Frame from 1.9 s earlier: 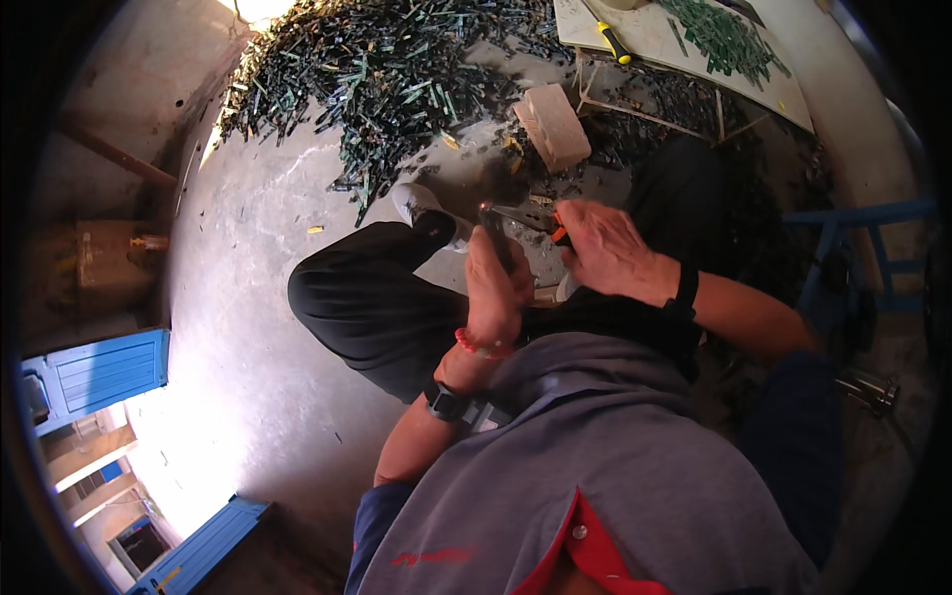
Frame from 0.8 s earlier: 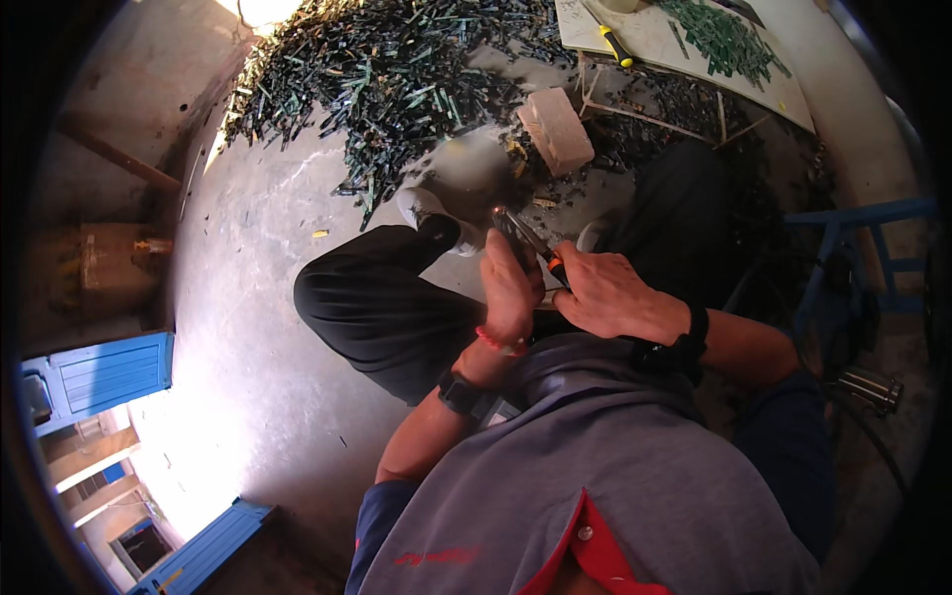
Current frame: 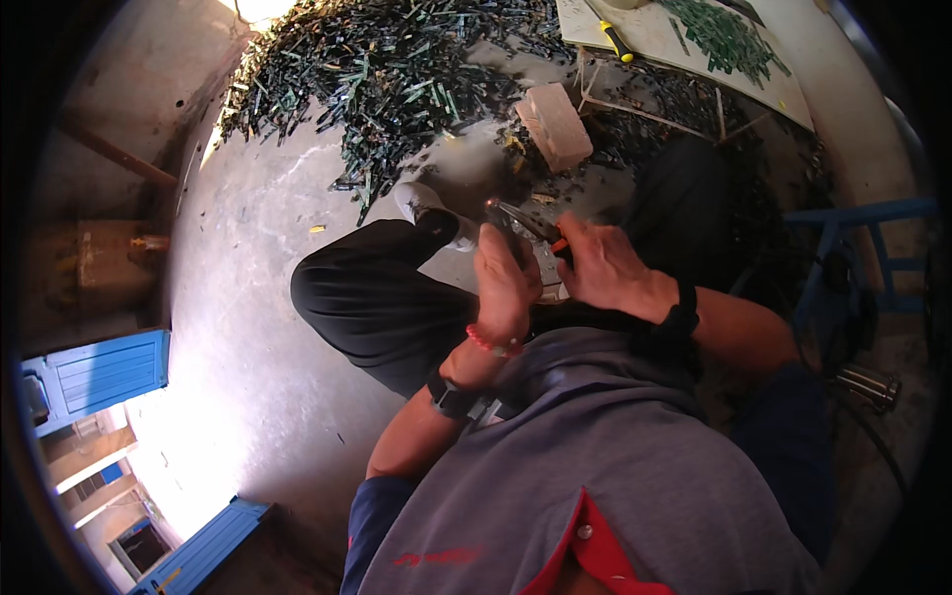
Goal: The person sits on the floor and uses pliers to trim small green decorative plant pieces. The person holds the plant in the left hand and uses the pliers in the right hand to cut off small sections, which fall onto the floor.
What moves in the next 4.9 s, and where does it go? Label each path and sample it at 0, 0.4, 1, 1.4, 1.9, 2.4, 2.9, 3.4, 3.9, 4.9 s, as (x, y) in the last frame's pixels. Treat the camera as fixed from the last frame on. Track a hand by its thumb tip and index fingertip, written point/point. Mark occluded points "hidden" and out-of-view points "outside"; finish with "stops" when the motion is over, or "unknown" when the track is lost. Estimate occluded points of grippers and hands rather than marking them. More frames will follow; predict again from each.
orange-handled needle-nose pliers: (550, 237) (569, 223) (568, 245) (566, 249) (561, 253) (538, 251) (548, 218) (561, 248) (558, 249) (541, 240)
small dark green strip: (504, 231) (512, 246) (522, 243) (515, 247) (514, 245) (504, 235) (495, 231) (511, 230) (512, 238) (504, 219)
left hand: (485, 220)/(521, 253) (495, 230)/(518, 267) (505, 232)/(528, 267) (499, 233)/(525, 266) (497, 231)/(525, 265) (481, 225)/(523, 249) (476, 216)/(507, 253) (490, 218)/(515, 256) (492, 222)/(520, 259) (479, 208)/(527, 231)
right hand: (566, 261)/(568, 233) (586, 232)/(584, 210) (581, 280)/(567, 258) (583, 278)/(582, 252) (577, 285)/(579, 261) (550, 292)/(561, 269) (564, 238)/(564, 212) (573, 288)/(555, 277) (573, 280)/(571, 252) (550, 275)/(556, 251)

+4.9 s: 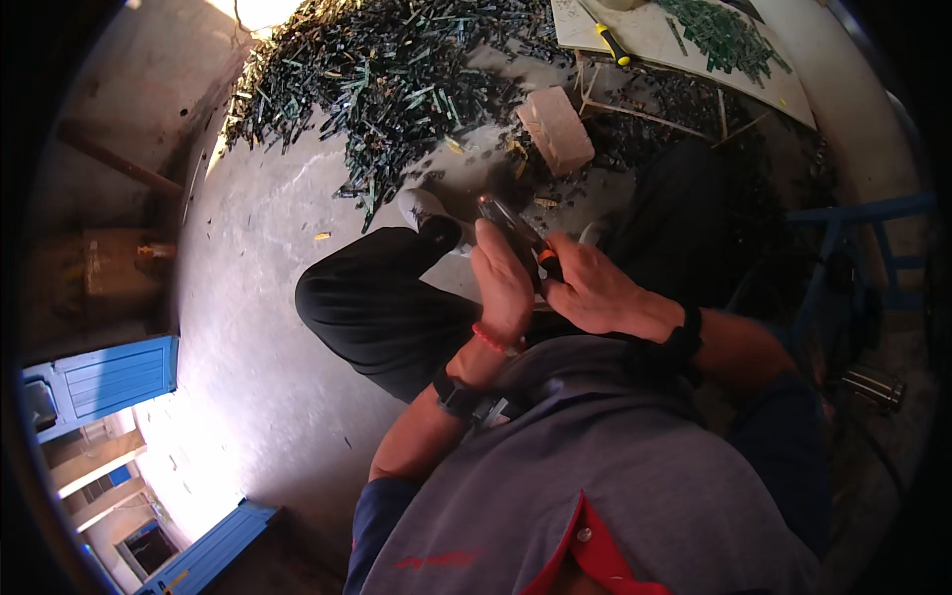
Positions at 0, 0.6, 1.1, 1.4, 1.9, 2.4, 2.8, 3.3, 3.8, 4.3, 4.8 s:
orange-handled needle-nose pliers: (540, 248) (543, 252) (556, 251) (547, 256) (553, 242) (558, 259) (556, 261) (548, 260) (570, 237) (551, 258) (558, 234)
small dark green strip: (501, 229) (500, 238) (513, 242) (510, 238) (505, 242) (511, 245) (516, 245) (516, 240) (514, 256) (515, 237) (512, 242)
left hand: (476, 218)/(525, 240) (481, 225)/(514, 259) (490, 224)/(524, 262) (484, 224)/(525, 261) (488, 226)/(519, 261) (492, 231)/(516, 270) (492, 228)/(527, 267) (493, 226)/(534, 259) (495, 237)/(518, 283) (487, 225)/(533, 257) (492, 227)/(524, 261)
right hand: (548, 283)/(555, 259) (560, 285)/(557, 266) (570, 283)/(570, 253) (556, 293)/(561, 270) (565, 267)/(570, 239) (570, 299)/(556, 289) (570, 293)/(561, 267) (560, 293)/(561, 268) (586, 256)/(588, 230) (563, 292)/(564, 267) (570, 251)/(571, 228)

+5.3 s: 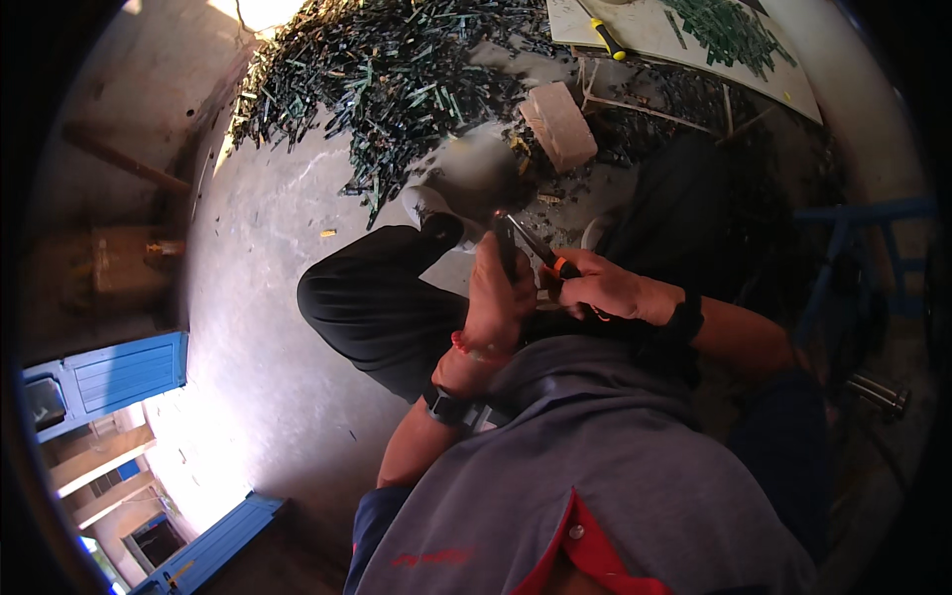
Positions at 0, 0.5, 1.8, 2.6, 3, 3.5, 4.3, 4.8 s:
orange-handled needle-nose pliers: (552, 260) (562, 271) (566, 282) (569, 284) (571, 288) (568, 287) (572, 274) (573, 275)
small dark green strip: (506, 245) (509, 256) (503, 259) (509, 260) (512, 259) stops
left hand: (488, 231)/(512, 270) (496, 241)/(516, 277) (486, 238)/(507, 288) (492, 237)/(513, 289) (494, 236)/(516, 291) (495, 238)/(518, 289) (500, 234)/(527, 288) (499, 234)/(524, 284)
right hand: (563, 298)/(546, 290) (574, 295)/(560, 309) (586, 315)/(559, 322) (590, 310)/(563, 330) (594, 314)/(561, 337) (591, 310)/(560, 334) (577, 291)/(576, 322) (575, 297)/(571, 322)

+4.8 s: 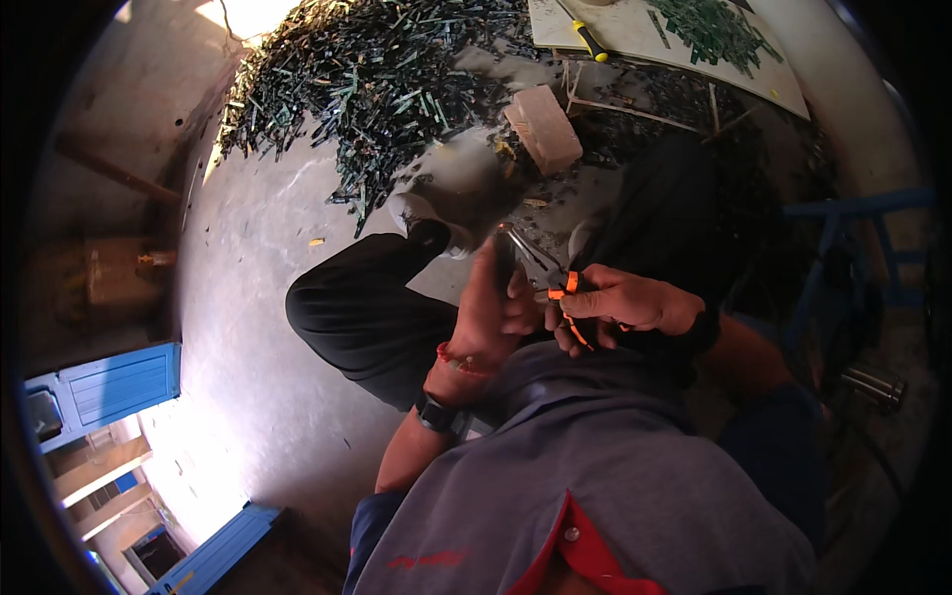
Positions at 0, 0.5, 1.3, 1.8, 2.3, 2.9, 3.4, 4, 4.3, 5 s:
orange-handled needle-nose pliers: (558, 280) (556, 281) (555, 278) (558, 273) (556, 263) (543, 252) (551, 242) (544, 253) (543, 251) (529, 260)
left hand: (484, 239)/(509, 290) (484, 242)/(508, 290) (481, 244)/(507, 293) (480, 240)/(504, 288) (481, 239)/(506, 285) (471, 235)/(504, 277) (473, 235)/(504, 279) (475, 232)/(507, 271) (475, 230)/(511, 267) (471, 231)/(517, 255)
right hand: (560, 302)/(557, 326) (563, 290)/(554, 331) (559, 295)/(562, 326) (553, 295)/(564, 302) (556, 285)/(568, 269) (563, 280)/(571, 251) (576, 263)/(575, 230) (566, 285)/(566, 246) (561, 279)/(565, 250) (545, 299)/(555, 275)

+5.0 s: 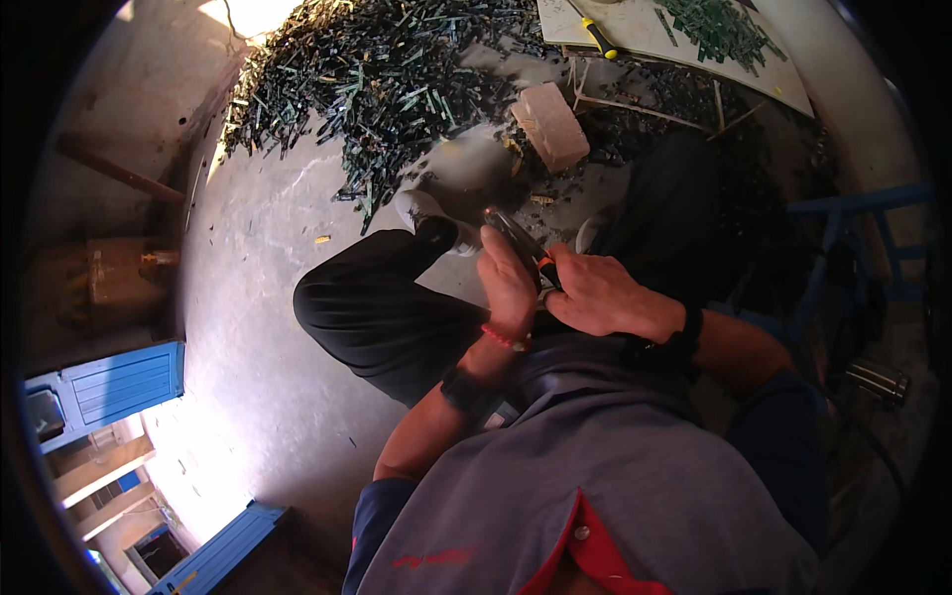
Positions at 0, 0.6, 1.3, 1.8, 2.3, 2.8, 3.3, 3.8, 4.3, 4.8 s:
orange-handled needle-nose pliers: (540, 256) (540, 257) (556, 241) (551, 267) (560, 267) (555, 265) (556, 268) (555, 266) (544, 263) (559, 248)
small dark green strip: (506, 239) (504, 242) (505, 261) (508, 254) (516, 249) (513, 251) (514, 251) (514, 251) (513, 242) (511, 258)
left hand: (483, 226)/(528, 250) (481, 230)/(527, 251) (488, 244)/(516, 279) (488, 236)/(517, 274) (496, 232)/(518, 276) (494, 230)/(517, 272) (494, 232)/(519, 273) (491, 234)/(524, 272) (488, 227)/(532, 259) (490, 241)/(520, 275)
right hand: (557, 295)/(566, 270) (555, 297)/(566, 272) (581, 242)/(577, 232) (569, 301)/(562, 290) (577, 302)/(569, 301) (571, 304)/(566, 300) (572, 305)/(564, 287) (569, 302)/(573, 282) (556, 304)/(559, 277) (581, 267)/(576, 244)

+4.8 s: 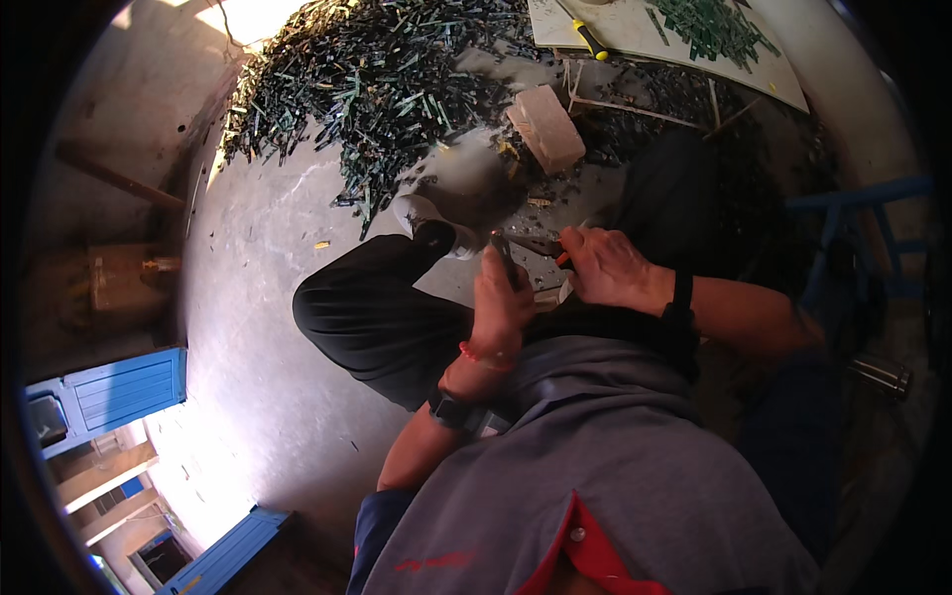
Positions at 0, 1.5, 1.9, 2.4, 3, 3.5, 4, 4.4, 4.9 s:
orange-handled needle-nose pliers: (553, 250) (552, 268) (549, 262) stops
small dark green strip: (506, 260) (502, 253) (501, 250) (500, 244) stops
right hand: (576, 269)/(571, 246) (567, 302)/(563, 278) (566, 293)/(565, 260) (565, 293)/(566, 262) (551, 311)/(548, 307) (560, 298)/(565, 275) (555, 303)/(557, 285) (557, 302)/(563, 285) (558, 302)/(566, 281)

